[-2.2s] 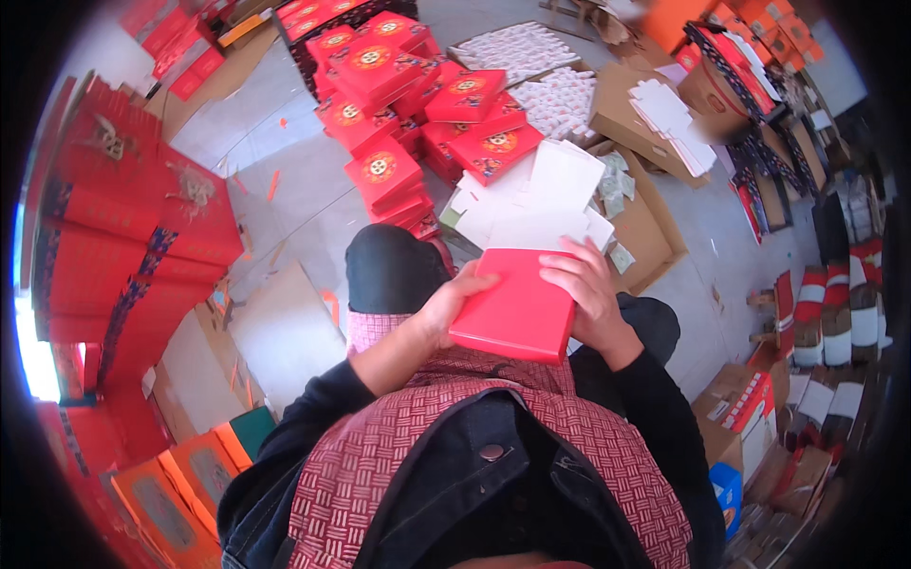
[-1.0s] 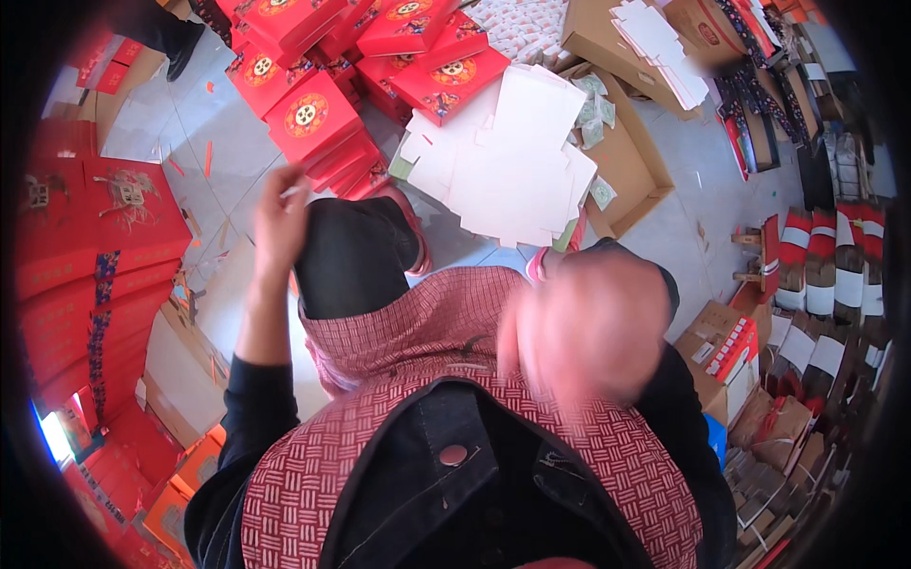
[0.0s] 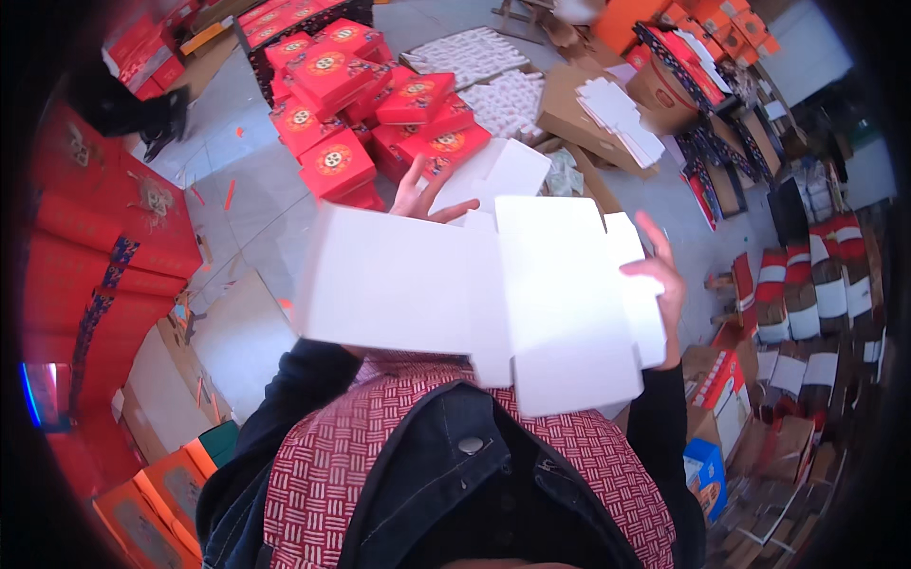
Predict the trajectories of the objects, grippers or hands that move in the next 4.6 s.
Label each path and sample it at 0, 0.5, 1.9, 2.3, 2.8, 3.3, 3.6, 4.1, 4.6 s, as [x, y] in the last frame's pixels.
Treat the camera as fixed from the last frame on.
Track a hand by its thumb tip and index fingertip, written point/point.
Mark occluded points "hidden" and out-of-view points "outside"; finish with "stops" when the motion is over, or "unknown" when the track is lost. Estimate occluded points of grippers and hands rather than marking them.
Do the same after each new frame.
red gift box with gold emblem: [484, 296] [537, 314] [542, 364] [542, 363] [540, 365] [541, 361] [542, 361] [548, 327] [514, 281]
left hand: [423, 204]/[428, 162] [516, 309]/[534, 269] [532, 364]/[537, 318] [530, 365]/[537, 316] [542, 342]/[542, 343] [539, 328]/[546, 333] [541, 332]/[547, 336] [528, 277]/[513, 253] [512, 279]/[487, 219]
right hand: [627, 265]/[627, 236] [635, 261]/[623, 240] [572, 338]/[561, 322] [570, 337]/[557, 319] [566, 349]/[558, 326] [580, 363]/[566, 334] [581, 371]/[563, 342] [582, 343]/[591, 283] [564, 289]/[580, 257]

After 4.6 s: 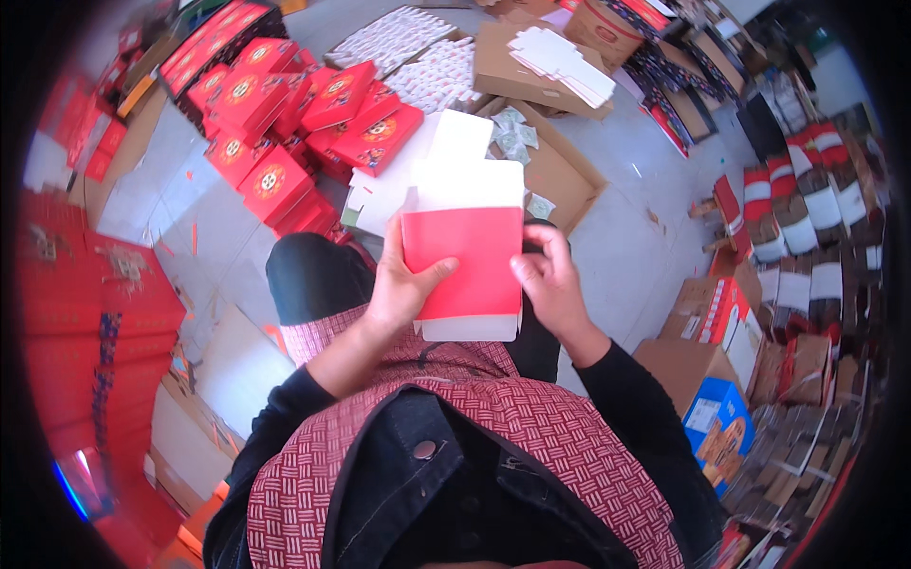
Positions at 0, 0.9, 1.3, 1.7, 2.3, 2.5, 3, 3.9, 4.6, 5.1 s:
red gift box with gold emblem: [464, 262] [541, 323] [535, 324] [534, 320] [535, 317] [533, 319] [532, 325] [525, 323] [516, 321] [495, 280]
left hand: [456, 261]/[418, 204] [523, 263]/[536, 261] [520, 270]/[526, 259] [517, 278]/[517, 240] [510, 271]/[517, 259] [510, 272]/[516, 263] [531, 290]/[531, 280] [520, 282]/[519, 275] [506, 280]/[509, 273] [477, 252]/[484, 211]
right hand: [515, 259]/[528, 220] [576, 256]/[571, 257] [548, 272]/[533, 253] [546, 270]/[531, 250] [590, 280]/[582, 268] [584, 279]/[579, 273] [570, 279]/[575, 280] [570, 301]/[579, 282] [562, 292]/[561, 275] [531, 221]/[528, 197]

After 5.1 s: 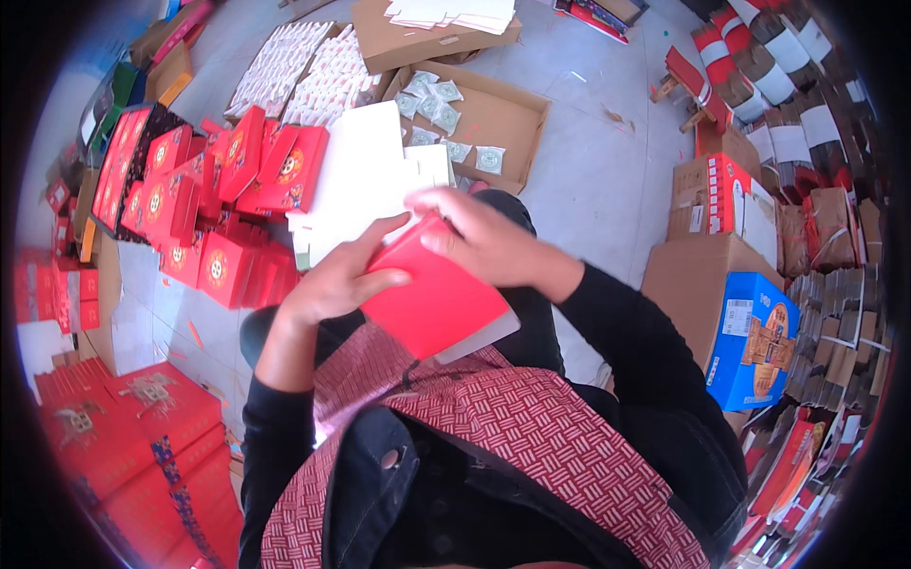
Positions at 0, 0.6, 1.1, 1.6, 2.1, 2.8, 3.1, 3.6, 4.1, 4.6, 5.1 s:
red gift box with gold emblem: [434, 289] [355, 234] [367, 178] [348, 260] [365, 403] [316, 403] [307, 407] [306, 414] [311, 417] stops
small green and white packet: [490, 159] [487, 168] [431, 117] hidden hidden hidden hidden hidden hidden hidden hidden
left hand: [402, 270]/[398, 216] [319, 237]/[325, 233] [322, 203]/[325, 187] [326, 317]/[301, 280] [305, 398]/[296, 358] [275, 380]/[301, 363] [276, 379]/[295, 363] [283, 390]/[282, 375] [289, 396]/[279, 381] [312, 391]/[296, 383] [302, 394]/[293, 391]
right hand: [445, 210]/[433, 184] [478, 173]/[505, 160] [445, 128]/[405, 94] [414, 259]/[447, 180] [373, 345]/[349, 303] [344, 326]/[345, 326] [312, 312]/[310, 310] [305, 361]/[297, 354] [315, 352]/[301, 351] [317, 350]/[305, 348] [318, 353]/[307, 355]

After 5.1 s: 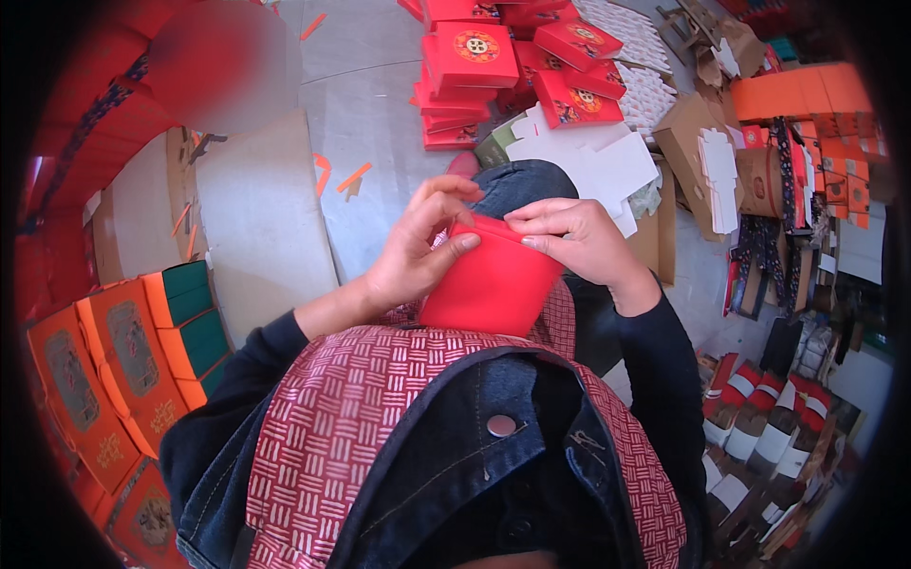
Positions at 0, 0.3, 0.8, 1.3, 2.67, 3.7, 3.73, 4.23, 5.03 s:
red gift box with gold emblem: [491, 277] [492, 276] [493, 292] [494, 255] [485, 38] stops
red gift box with gold emblem: [604, 172] [604, 172] [604, 172] [604, 172] [574, 183] [617, 323] [608, 328] [676, 282] [647, 341]
left hand: [473, 234]/[471, 222] [461, 232]/[469, 217] [479, 248]/[479, 231] [466, 177]/[474, 185] [504, 150]/[497, 130] [628, 313]/[680, 294] [619, 318]/[668, 298] [643, 309]/[660, 303] [644, 367]/[739, 278]
right hand: [529, 237]/[515, 222] [558, 227]/[549, 213] [552, 264]/[549, 256] [549, 240]/[558, 206] [547, 240]/[561, 222] [653, 350]/[660, 340] [647, 354]/[654, 342] [670, 336]/[694, 297] [687, 331]/[686, 313]

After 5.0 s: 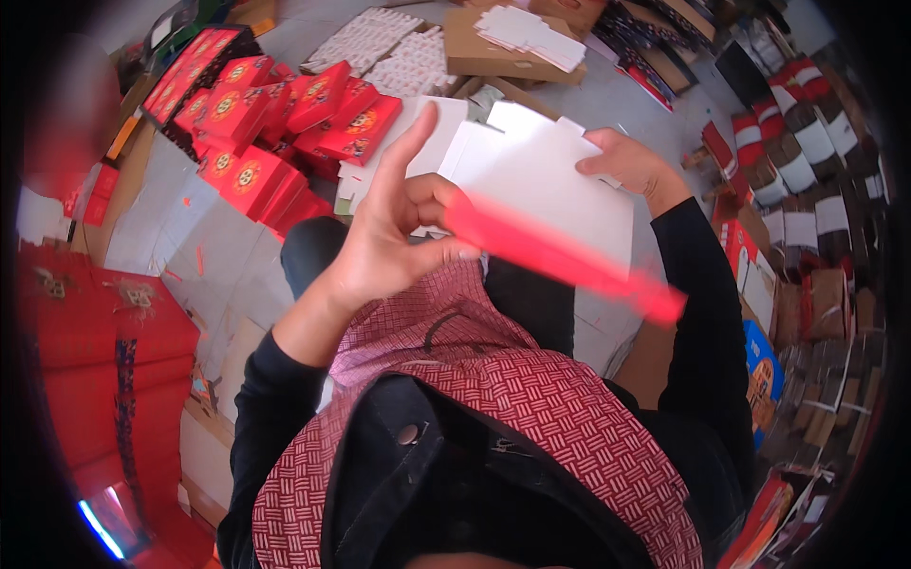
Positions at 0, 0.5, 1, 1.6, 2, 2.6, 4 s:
red gift box with gold emblem: [541, 220] [549, 290] [545, 308] [544, 297] [535, 295] [524, 296] [531, 231]
left hand: [466, 263]/[428, 114] [543, 366]/[595, 353] [514, 299]/[531, 271] [517, 301]/[528, 260] [515, 281]/[520, 264] [508, 265]/[516, 265] [509, 227]/[458, 184]
right hand: [579, 169]/[567, 158] [566, 254]/[551, 247] [587, 282]/[564, 276] [565, 275]/[543, 252] [561, 277]/[540, 251] [549, 278]/[532, 252] [576, 243]/[593, 200]

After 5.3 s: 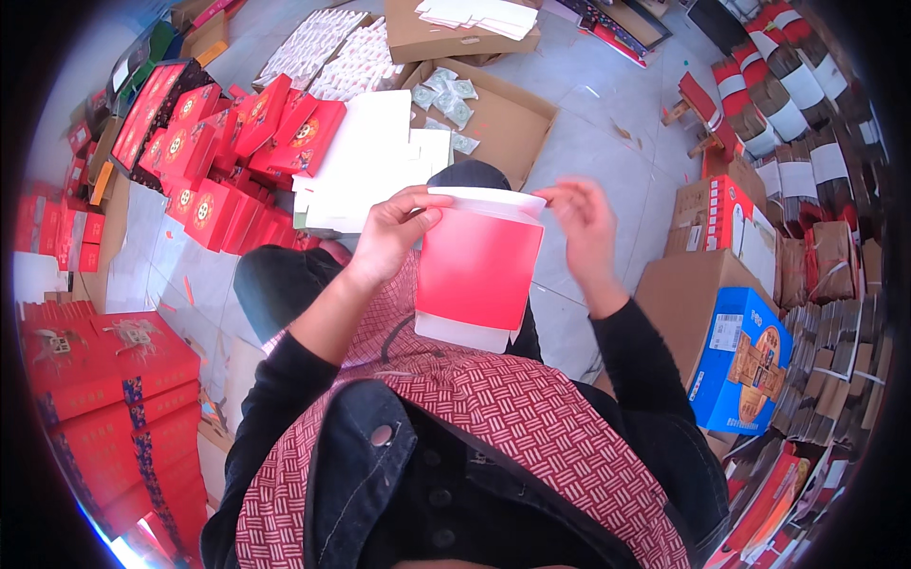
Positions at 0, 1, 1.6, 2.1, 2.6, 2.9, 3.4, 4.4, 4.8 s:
red gift box with gold emblem: [477, 267] [479, 273] [473, 274] [446, 275] [346, 165] [329, 169] [315, 124] [352, 326] [332, 338]
small green and white packet: hidden hidden hidden hidden [444, 94] [456, 113] [381, 52] hidden hidden
left hand: [438, 213]/[448, 203] [438, 224]/[445, 205] [430, 227]/[437, 215] [427, 262]/[427, 218] [310, 161]/[302, 145] [297, 164]/[289, 152] [278, 139]/[272, 130] [292, 311]/[298, 277] [283, 319]/[299, 302]
right hand: [550, 195]/[541, 183] [494, 201]/[475, 192] [527, 224]/[525, 221] [471, 240]/[469, 222] [459, 91]/[471, 100] [454, 123]/[467, 125] [380, 45]/[380, 44] [391, 302]/[379, 259] [360, 297]/[347, 273]

